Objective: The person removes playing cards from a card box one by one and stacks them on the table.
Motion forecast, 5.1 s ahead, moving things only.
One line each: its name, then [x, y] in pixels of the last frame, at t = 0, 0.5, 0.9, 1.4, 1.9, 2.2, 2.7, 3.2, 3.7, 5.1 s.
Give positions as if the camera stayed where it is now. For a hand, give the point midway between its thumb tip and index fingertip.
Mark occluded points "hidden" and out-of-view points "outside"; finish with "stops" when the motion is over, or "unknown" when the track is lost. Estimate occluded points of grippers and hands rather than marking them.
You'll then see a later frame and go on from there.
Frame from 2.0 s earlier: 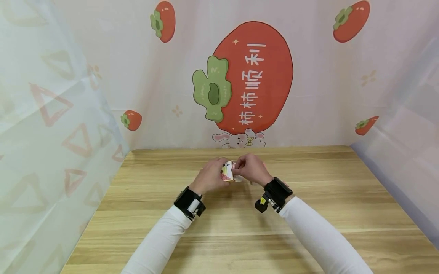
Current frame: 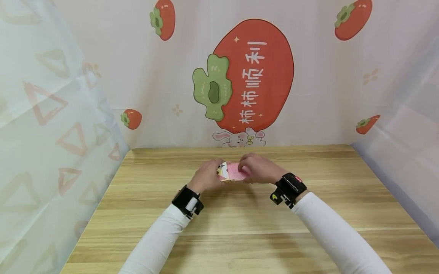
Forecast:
pink-backed playing card: [236, 171] [253, 159] [258, 160] [255, 167] stops
right hand: [238, 178] [249, 167] [252, 165] [252, 173] stops

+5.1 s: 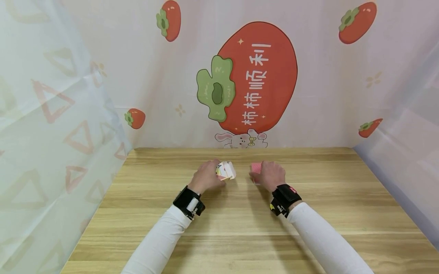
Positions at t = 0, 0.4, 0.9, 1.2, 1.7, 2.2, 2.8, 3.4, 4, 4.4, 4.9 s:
pink-backed playing card: hidden hidden hidden hidden [245, 172] [253, 171] [253, 175] [252, 174] [266, 163] [265, 170] [264, 169]
right hand: [253, 176] [241, 163] [230, 173] [233, 175] [237, 174] [246, 170] [235, 178] [240, 178] [254, 167] [256, 173] [254, 176]

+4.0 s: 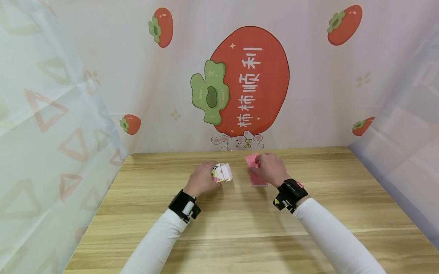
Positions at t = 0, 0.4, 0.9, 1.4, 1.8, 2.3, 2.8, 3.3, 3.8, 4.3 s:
right hand: [250, 168] [252, 175] [251, 177] [251, 177] [250, 177] [251, 173] [251, 171] [229, 171] [229, 177] [233, 173]

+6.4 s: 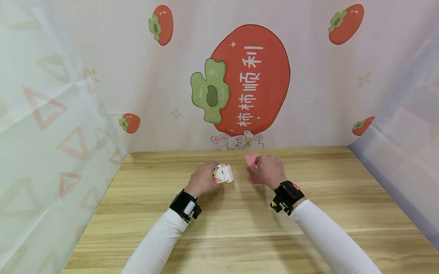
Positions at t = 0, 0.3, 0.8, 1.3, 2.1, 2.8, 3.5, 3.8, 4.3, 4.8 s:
right hand: [249, 169] [251, 174] [251, 177] [251, 177] [251, 178] [239, 166] [227, 178] [229, 180] [233, 176] [238, 170]

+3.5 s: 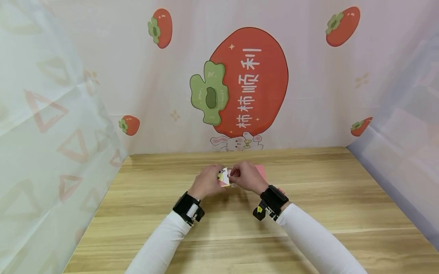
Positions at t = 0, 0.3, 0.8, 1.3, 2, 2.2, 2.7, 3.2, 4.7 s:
pink-backed playing card: hidden hidden [230, 176] [233, 175] [232, 177] [232, 176] [239, 170] [253, 163] [250, 171]
right hand: [226, 179] [228, 181] [233, 177] [238, 172] [229, 183] [231, 183] [242, 178] [252, 169] [250, 179]

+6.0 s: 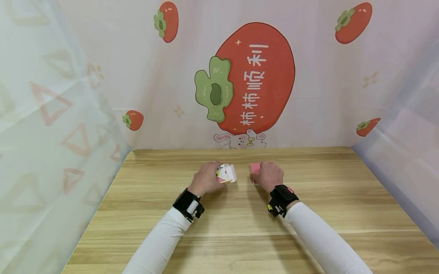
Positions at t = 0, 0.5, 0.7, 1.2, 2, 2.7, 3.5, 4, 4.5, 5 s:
pink-backed playing card: hidden hidden hidden hidden [236, 175] [238, 173] [236, 175] [248, 167] [259, 163] [258, 169]
right hand: [254, 177] [253, 172] [247, 165] [229, 176] [236, 178] [240, 170] [237, 182] [248, 173] [255, 167] [254, 172]

